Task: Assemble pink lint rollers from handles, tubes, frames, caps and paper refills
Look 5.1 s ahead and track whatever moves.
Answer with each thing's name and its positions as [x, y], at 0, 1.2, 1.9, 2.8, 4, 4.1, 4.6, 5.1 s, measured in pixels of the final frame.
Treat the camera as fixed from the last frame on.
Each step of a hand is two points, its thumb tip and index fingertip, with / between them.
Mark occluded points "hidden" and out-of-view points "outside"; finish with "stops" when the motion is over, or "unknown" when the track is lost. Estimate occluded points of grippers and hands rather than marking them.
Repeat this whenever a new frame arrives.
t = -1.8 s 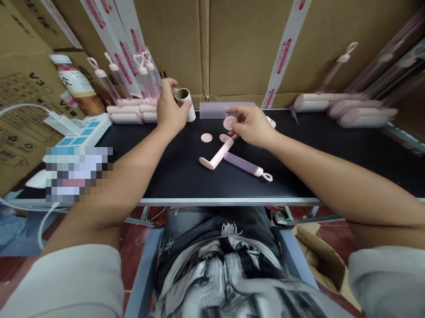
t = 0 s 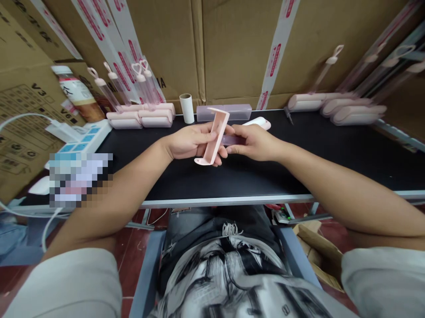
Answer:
round pink end cap: hidden [200, 139] [191, 129] hidden hidden [201, 129] hidden hidden
round pink end cap: hidden [210, 136] hidden hidden hidden [216, 126] stops
pink roller frame: [216, 137] [211, 128] [211, 126] [217, 123] [209, 121] stops
translucent handle tube: [232, 140] [245, 109] [245, 108] [250, 102] [249, 105] [248, 106] [247, 107] [245, 110]
left hand: [225, 135]/[229, 135] [209, 126]/[212, 126] [224, 135]/[222, 119] [223, 131]/[219, 122] [227, 137]/[219, 131] [229, 141]/[220, 132] [224, 131]/[217, 117] [223, 129]/[215, 116]
right hand: [224, 153]/[230, 144] [238, 120]/[245, 123] [234, 118]/[243, 120] [237, 114]/[248, 117] [236, 117]/[246, 118] [235, 118]/[246, 118] [234, 120]/[244, 119] [233, 122]/[241, 122]

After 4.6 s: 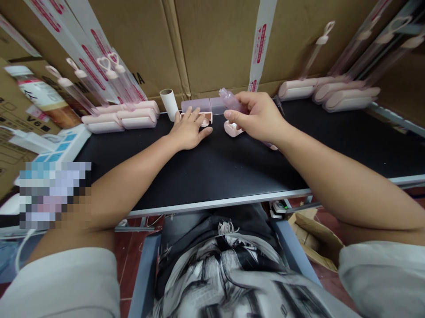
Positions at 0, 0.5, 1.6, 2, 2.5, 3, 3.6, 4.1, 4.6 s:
translucent handle tube: [231, 101] [228, 105] [240, 108] [228, 120] [246, 101] [214, 124] [172, 104] [173, 110] hidden
pink heart loop cap: hidden hidden [215, 122] [204, 128] [182, 110] hidden hidden hidden hidden
left hand: [211, 128]/[204, 114] [210, 126]/[202, 112] [234, 121]/[226, 129] [230, 132]/[228, 135] [195, 108]/[190, 114] [170, 130]/[172, 126] [172, 135]/[171, 131] [175, 130]/[173, 124] [174, 111]/[173, 101]
right hand: [218, 117]/[229, 115] [216, 119]/[226, 118] [225, 95]/[225, 116] [219, 113]/[219, 122] [240, 94]/[248, 93] [206, 119]/[217, 123] [167, 103]/[174, 101] [171, 114]/[177, 110] [220, 95]/[227, 96]

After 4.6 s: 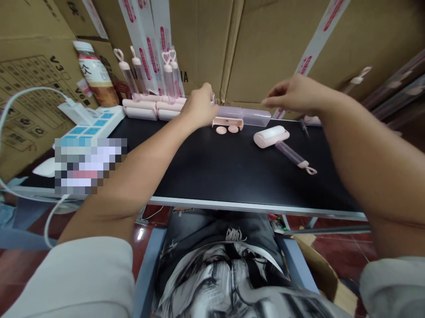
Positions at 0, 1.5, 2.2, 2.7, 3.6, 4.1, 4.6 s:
white paper refill roll: [272, 134] [244, 127] [252, 153] [246, 146] [255, 121] [258, 121] [263, 121]
pink roller frame: [274, 140] [248, 136] [255, 165] [249, 160] [257, 164] stops
translucent handle tube: [289, 154] [261, 149] [270, 185] [261, 182] [280, 177] stops
pink heart loop cap: [307, 168] [280, 158] [295, 208] [279, 207] [307, 191] stops
left hand: [213, 110]/[213, 101] [257, 137]/[250, 122] [274, 164]/[265, 156] [267, 150]/[256, 147] [244, 104]/[233, 109] [245, 105]/[233, 111] [253, 113]/[231, 109]
right hand: [260, 105]/[266, 108] [274, 141]/[261, 135] [271, 150]/[266, 141] [268, 148]/[262, 141] [259, 138]/[255, 134] [264, 132]/[260, 132] [265, 131]/[259, 126]

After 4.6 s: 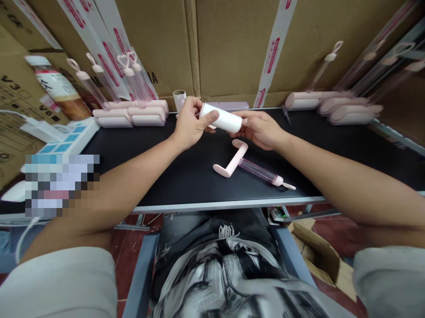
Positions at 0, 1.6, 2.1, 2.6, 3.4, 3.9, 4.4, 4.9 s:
white paper refill roll: [221, 118] [248, 102] [262, 103] [265, 100] stops
pink roller frame: [234, 160] [234, 160] [234, 160] [234, 160] [234, 160] [234, 160] [228, 109] [213, 125]
translucent handle tube: [257, 170] [257, 170] [257, 170] [257, 170] [257, 170] [257, 170] [251, 129] [234, 135]
pink heart loop cap: [284, 183] [284, 183] [284, 183] [284, 183] [284, 183] [284, 183] [277, 137] [252, 138]
round pink end cap: hidden [216, 117] [217, 118] [216, 119] [231, 121] [239, 134] [244, 130] [244, 130]
left hand: [218, 109]/[202, 108] [222, 114]/[206, 116] [224, 115]/[215, 128] [221, 117]/[215, 123] [227, 112]/[226, 120] [242, 159]/[224, 162] [227, 126]/[212, 132] [227, 126]/[233, 130]
right hand: [236, 126]/[231, 121] [256, 94]/[259, 86] [258, 103]/[269, 93] [251, 102]/[253, 95] [234, 128]/[234, 129] [243, 138]/[243, 140] [257, 106]/[243, 128] [247, 147]/[240, 146]

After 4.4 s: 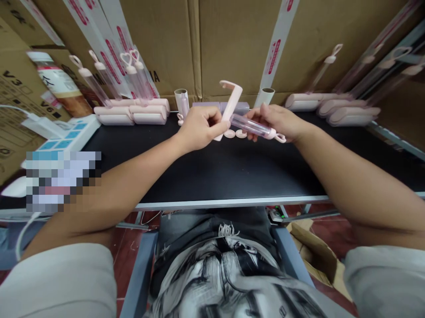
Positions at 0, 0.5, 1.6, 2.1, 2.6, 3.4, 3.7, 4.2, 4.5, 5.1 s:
pink roller frame: [230, 108] [214, 123] [205, 95] [249, 112] [236, 117] stops
translucent handle tube: [252, 127] [235, 133] [263, 83] [295, 62] [255, 93] [239, 132] [251, 113] [249, 111] [247, 112] [241, 115]
pink heart loop cap: [277, 136] [253, 136] hidden hidden hidden hidden hidden hidden hidden [266, 114]
left hand: [228, 124]/[213, 130] [229, 124]/[233, 129] [211, 93]/[211, 99] [242, 112]/[244, 112] [235, 115]/[235, 115] [231, 133]/[233, 130] [226, 126]/[231, 113] [224, 126]/[227, 111] [238, 119]/[245, 98] [235, 127]/[233, 120]
right hand: [258, 105]/[243, 127] [247, 146]/[240, 145] [259, 96]/[255, 107] [252, 98]/[254, 109] [244, 112]/[253, 115] [253, 142]/[252, 139] [253, 126]/[255, 124] [254, 124]/[255, 123] [250, 125]/[252, 124] [234, 116]/[244, 121]

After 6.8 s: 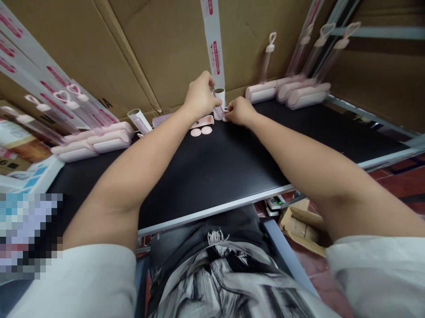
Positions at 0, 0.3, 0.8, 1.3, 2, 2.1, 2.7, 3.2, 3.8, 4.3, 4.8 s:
translucent handle tube: [217, 108] [218, 110] [217, 109] [217, 108] [207, 107] [207, 107] [207, 107] hidden hidden hidden hidden
pink heart loop cap: [226, 113] [226, 111] [223, 111] [227, 109] [205, 120] [205, 120] hidden hidden hidden hidden hidden
assembled pink lint roller: [309, 91] [309, 91] [309, 91] [309, 91] [258, 107] [255, 108] [197, 127] [207, 96] [187, 116] [190, 106] [186, 117]
translucent purple roller cover: [309, 99] [309, 99] [309, 99] [309, 99] [253, 118] [250, 119] [191, 138] [179, 139] [169, 140] [169, 142] [173, 141]
left hand: [218, 104]/[214, 88] [219, 108]/[215, 88] [220, 106]/[208, 80] [223, 106]/[212, 83] [170, 117]/[165, 104] [168, 123]/[164, 111] [197, 167]/[186, 139] unknown
right hand: [224, 117]/[227, 117] [223, 118]/[223, 117] [220, 118]/[219, 117] [226, 113]/[223, 108] unknown

